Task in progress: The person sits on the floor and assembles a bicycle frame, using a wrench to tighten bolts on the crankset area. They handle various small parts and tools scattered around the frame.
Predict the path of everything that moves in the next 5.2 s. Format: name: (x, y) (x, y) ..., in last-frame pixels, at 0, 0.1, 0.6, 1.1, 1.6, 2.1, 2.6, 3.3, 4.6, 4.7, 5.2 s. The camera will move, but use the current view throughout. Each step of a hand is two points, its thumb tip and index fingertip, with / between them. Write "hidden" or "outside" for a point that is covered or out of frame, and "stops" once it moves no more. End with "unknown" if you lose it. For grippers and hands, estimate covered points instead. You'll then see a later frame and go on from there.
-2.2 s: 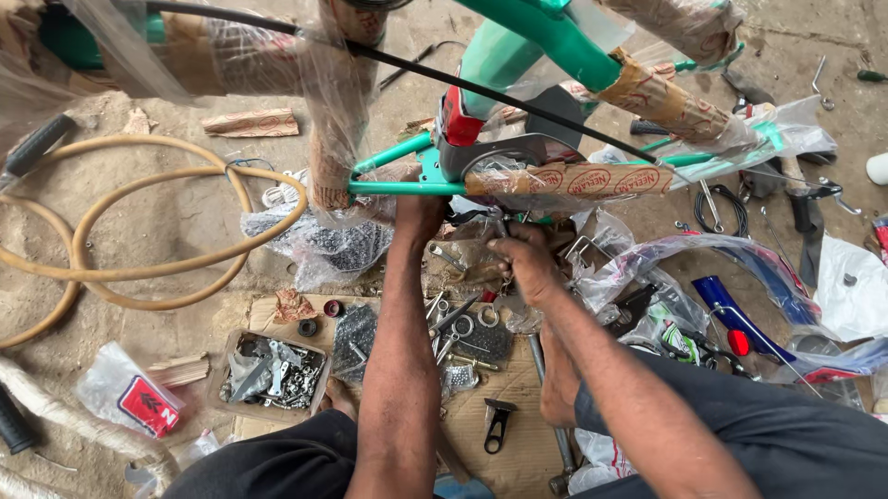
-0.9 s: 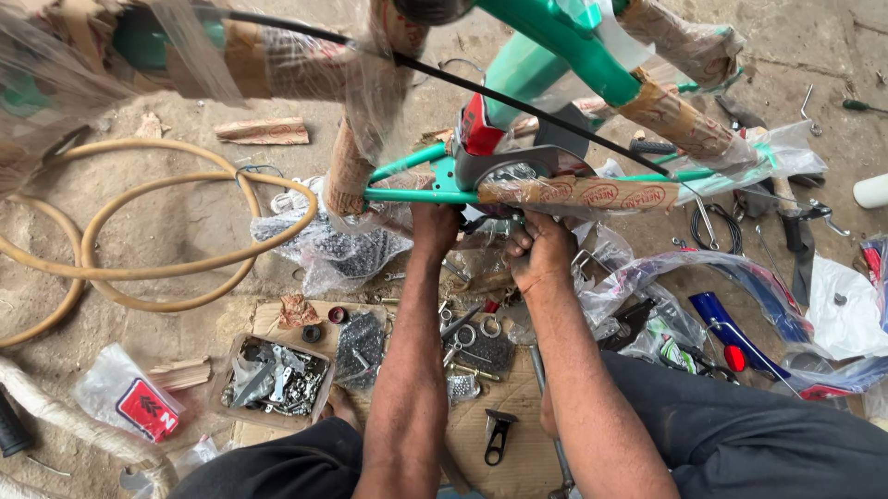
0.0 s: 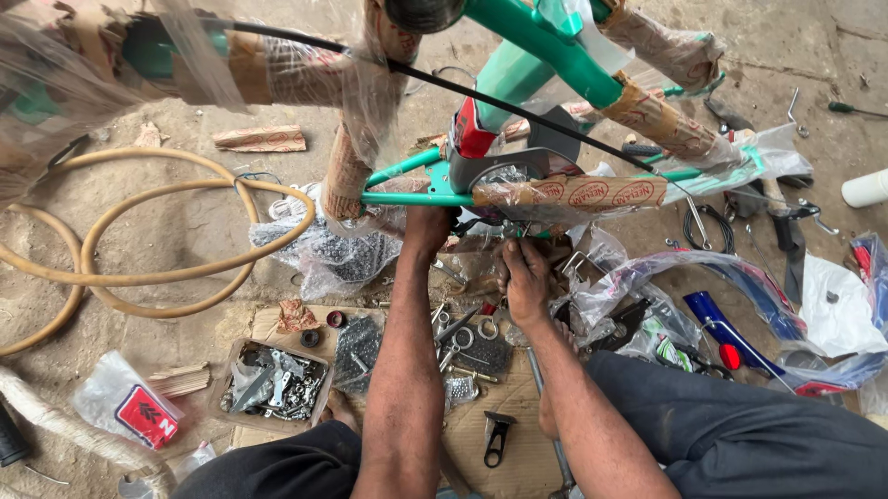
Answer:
small silver wrench: (516, 244) (516, 243) (552, 233) (521, 231) (501, 233) (510, 239) (512, 234) (497, 241) (502, 226) stops
left hand: (458, 188)/(461, 193) (457, 186)/(461, 197) (452, 184)/(461, 198) (455, 188)/(459, 194) (443, 190)/(445, 196) (449, 188)/(452, 193) (434, 191)/(433, 170) (437, 191)/(449, 197) (432, 189)/(443, 190) stops
right hand: (513, 246)/(500, 261) (510, 242)/(495, 258) (537, 234)/(543, 232) (512, 228)/(501, 237) (489, 230)/(485, 243) (491, 244)/(487, 241) (494, 238)/(490, 241) (508, 211)/(501, 223) (481, 220)/(479, 223) (480, 222)/(478, 222) (484, 215)/(484, 223)

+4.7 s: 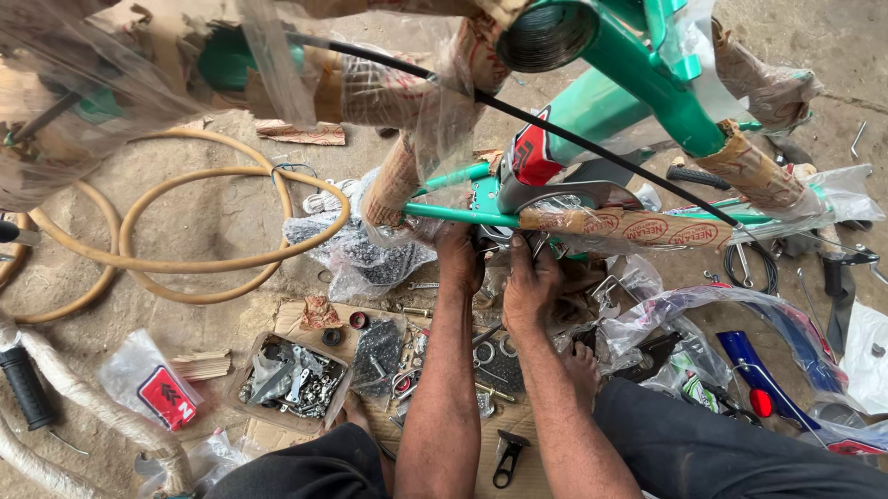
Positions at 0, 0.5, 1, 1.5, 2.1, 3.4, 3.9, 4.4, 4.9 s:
small silver wrench: (538, 247) (546, 248) (546, 252) (551, 244) (547, 252) (553, 242) (522, 299) (490, 348) hidden
left hand: (471, 202)/(478, 202) (472, 202)/(482, 204) (469, 201)/(480, 202) (478, 185)/(487, 184) (489, 197)/(494, 192) (496, 221)/(493, 184) (500, 218)/(496, 178) (499, 219)/(490, 175) (505, 225)/(506, 195)
right hand: (519, 241)/(517, 240) (526, 235)/(524, 243) (529, 238)/(526, 252) (543, 227)/(535, 252) (533, 244)/(532, 254) (536, 229)/(535, 230) (529, 265)/(517, 273) (492, 318)/(483, 331) (503, 316)/(498, 309)

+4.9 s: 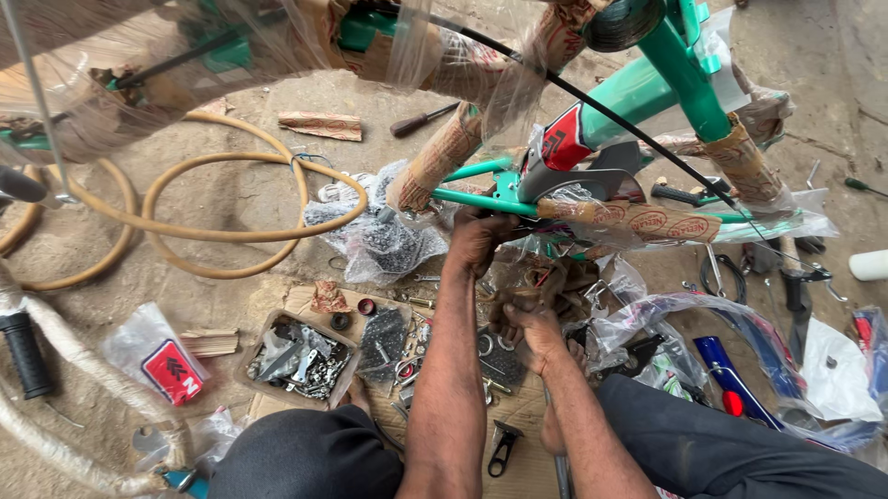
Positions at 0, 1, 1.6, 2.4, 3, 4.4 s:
left hand: (516, 217)/(517, 191) (508, 199)/(514, 190) (512, 200)/(518, 190) stops
right hand: (506, 306)/(501, 299) (509, 228)/(503, 211) (496, 201)/(493, 195) (486, 198)/(484, 195) (519, 350)/(522, 329) (502, 197)/(508, 192)

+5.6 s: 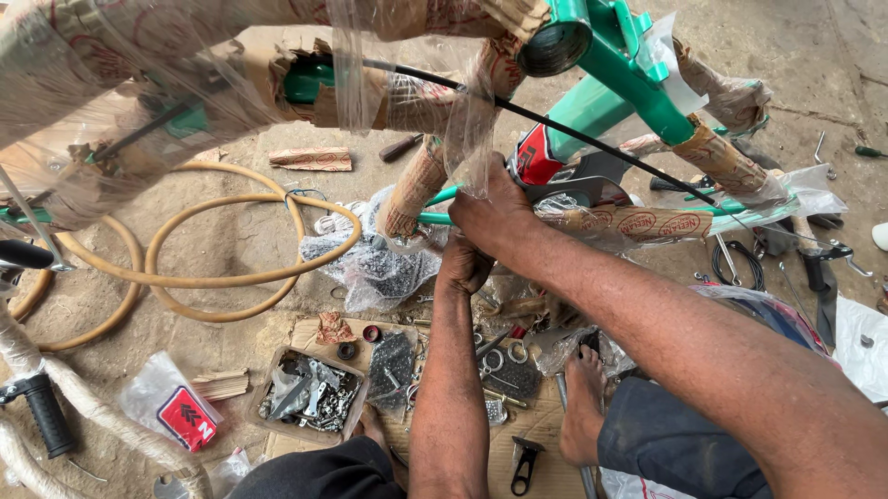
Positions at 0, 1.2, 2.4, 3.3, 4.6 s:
right hand: (488, 226)/(466, 205) (522, 242)/(474, 205) (506, 238)/(469, 209) (496, 224)/(493, 217) (506, 224)/(494, 201)

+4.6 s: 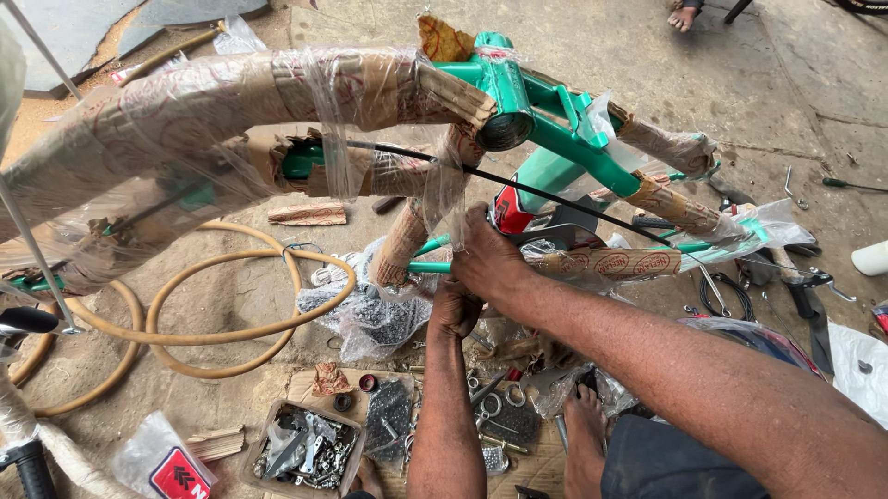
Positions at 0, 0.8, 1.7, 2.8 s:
right hand: (492, 271)/(480, 250) (499, 277)/(468, 251) (485, 262)/(485, 246) (454, 293)/(452, 291)

